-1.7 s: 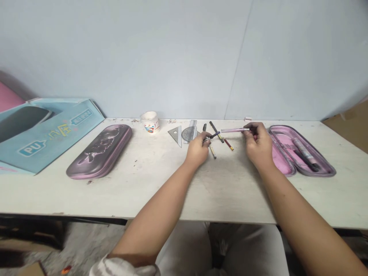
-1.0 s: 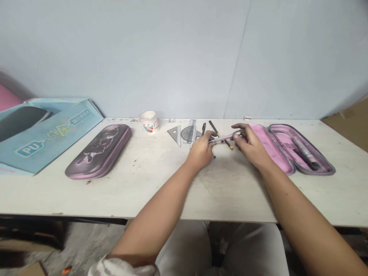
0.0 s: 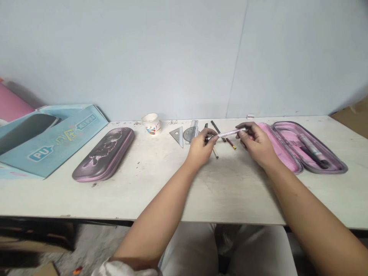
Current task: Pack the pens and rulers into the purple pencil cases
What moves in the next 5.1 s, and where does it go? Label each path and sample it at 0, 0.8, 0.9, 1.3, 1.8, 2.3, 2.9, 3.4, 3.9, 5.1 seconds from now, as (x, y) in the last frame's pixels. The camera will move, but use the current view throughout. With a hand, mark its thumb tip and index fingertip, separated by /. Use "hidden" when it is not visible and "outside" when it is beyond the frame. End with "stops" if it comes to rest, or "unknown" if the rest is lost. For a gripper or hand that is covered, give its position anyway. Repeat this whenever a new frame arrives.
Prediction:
pink pen: (231, 133) (227, 140) (225, 137) (223, 139) (225, 139) (253, 132) (240, 140) (230, 130) (332, 114) hidden
white pen with dark cap: (220, 136) (219, 139) (218, 139) (217, 141) (218, 135) (226, 144) (227, 158) (230, 146) (329, 123) hidden
left hand: (217, 139)/(217, 136) (214, 137)/(213, 135) (213, 137)/(212, 135) (212, 138)/(213, 137) (220, 137)/(215, 125) (229, 147)/(223, 151) (235, 146)/(231, 163) (232, 134)/(238, 142) (311, 154)/(302, 145) (201, 139)/(203, 138)
right hand: (239, 133)/(237, 132) (236, 135)/(235, 143) (234, 137)/(233, 140) (231, 138)/(232, 145) (232, 135)/(230, 147) (250, 128)/(261, 125) (243, 138)/(238, 133) (232, 132)/(227, 137) (327, 121)/(321, 122) (231, 135)/(232, 136)

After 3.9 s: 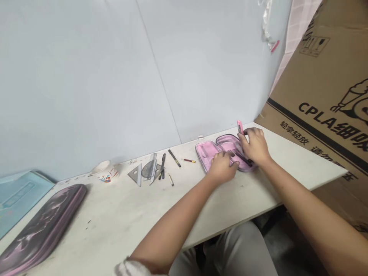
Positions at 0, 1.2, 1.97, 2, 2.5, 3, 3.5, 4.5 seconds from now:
short black pen: (163, 172) (163, 172) (167, 177) (167, 176) (215, 159) (229, 157) (236, 162) (236, 162)
left hand: (238, 163)/(235, 156) (158, 176)/(162, 173) (159, 180)/(163, 179) (161, 178)/(163, 179) (214, 157)/(215, 159) (212, 159)/(214, 158) (166, 171)/(169, 170) (200, 137)/(201, 136)
right hand: (239, 136)/(240, 136) (184, 164)/(188, 163) (167, 179)/(174, 173) (168, 177)/(175, 172) (218, 164)/(220, 160) (227, 159)/(230, 157) (190, 163)/(190, 162) (222, 146)/(219, 144)

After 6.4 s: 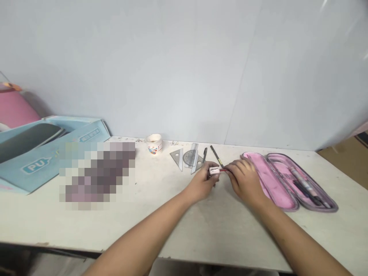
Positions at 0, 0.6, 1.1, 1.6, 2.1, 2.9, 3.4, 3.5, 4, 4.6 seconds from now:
red pencil with yellow end: (224, 170) (223, 172) (225, 176) (230, 178) (227, 177) stops
small white pencil sharpener: (214, 171) (213, 170) (218, 173) (223, 177) (220, 174) (220, 174) (220, 172) (221, 174) (221, 174) (218, 171)
left hand: (219, 174)/(218, 168) (221, 168)/(220, 168) (221, 176)/(223, 175) (225, 183)/(229, 178) (225, 179)/(227, 176) (226, 178)/(226, 175) (224, 178)/(225, 175) (224, 178)/(226, 175) (224, 178)/(226, 176) (227, 174)/(225, 172)
right hand: (228, 173)/(224, 170) (229, 175)/(226, 175) (226, 178)/(228, 186) (229, 179)/(232, 189) (231, 180)/(231, 186) (232, 179)/(230, 182) (228, 179)/(227, 180) (230, 180)/(228, 180) (231, 177)/(231, 186) (230, 176)/(228, 167)

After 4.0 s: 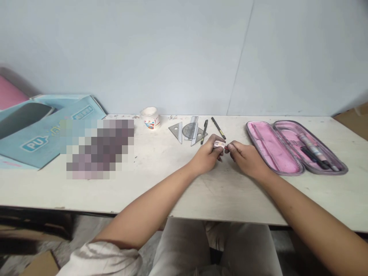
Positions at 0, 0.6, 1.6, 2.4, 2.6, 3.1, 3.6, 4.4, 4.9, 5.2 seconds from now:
red pencil with yellow end: (227, 147) (227, 144) (229, 143) (226, 148) (224, 146) (230, 139) (242, 138) (286, 141) hidden hidden
small white pencil sharpener: (219, 144) (216, 140) (217, 143) (219, 147) (217, 144) (218, 140) (238, 136) (278, 145) (135, 137) (93, 118)
left hand: (223, 148)/(225, 145) (224, 142)/(223, 141) (224, 147)/(223, 143) (224, 152)/(227, 148) (225, 150)/(227, 145) (226, 143)/(224, 139) (244, 140)/(242, 135) (287, 150)/(279, 145) (146, 137)/(148, 135) (104, 117)/(108, 117)
right hand: (229, 146)/(230, 155) (229, 145)/(227, 137) (230, 147)/(225, 144) (232, 151)/(220, 148) (228, 149)/(221, 146) (233, 142)/(231, 140) (251, 142)/(240, 128) (291, 143)/(284, 142) (175, 132)/(176, 131) (146, 124)/(150, 122)

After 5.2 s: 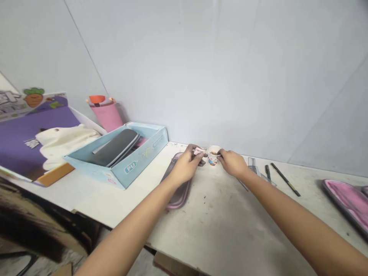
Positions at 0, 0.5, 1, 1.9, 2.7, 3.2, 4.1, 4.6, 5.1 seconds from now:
small white pencil sharpener: (198, 153) (212, 148) (212, 154) outside outside stops
short yellow pencil: (287, 196) (287, 196) (287, 196) (287, 196) (287, 196) (290, 186) outside hidden hidden
black pen with yellow band: (285, 179) (285, 179) (285, 179) (285, 179) (285, 179) (285, 179) (285, 179) (285, 179) (285, 171)
small printed paper cup: (213, 155) (215, 161) (226, 162) (229, 156) stops
left hand: (203, 152)/(202, 151) (212, 152)/(212, 150) (216, 156)/(217, 153) outside (286, 171)/(284, 168) (295, 190)/(290, 191) outside outside/(364, 205) (278, 189)/(275, 182)
right hand: (219, 157)/(219, 154) (218, 163)/(220, 163) (232, 163)/(232, 161) outside (331, 186)/(322, 181) (295, 191)/(293, 187) outside outside (296, 179)/(298, 178)

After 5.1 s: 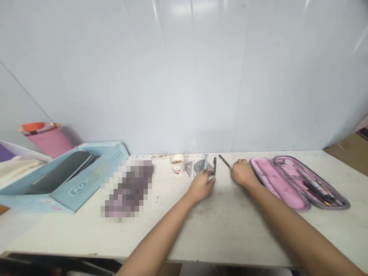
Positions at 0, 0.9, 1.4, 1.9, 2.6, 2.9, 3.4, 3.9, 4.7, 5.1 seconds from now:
black pen with yellow band: (227, 163) (258, 173) (234, 173) (240, 172) (242, 177) (242, 172) (245, 176) (309, 170) (306, 174) (300, 179)
left hand: (214, 180)/(215, 174) (242, 176)/(237, 175) (229, 176)/(230, 168) (227, 179)/(227, 166) (229, 183)/(232, 167) (224, 173)/(226, 174) (231, 174)/(233, 172) (305, 188)/(300, 177) (224, 170)/(222, 165) (208, 177)/(209, 171)
right hand: (232, 168)/(236, 167) (279, 174)/(276, 176) (245, 178)/(243, 176) (257, 176)/(252, 173) (257, 177)/(251, 176) (261, 175)/(256, 174) (262, 178)/(258, 179) (320, 180)/(310, 174) (304, 183)/(300, 179) (219, 177)/(220, 175)

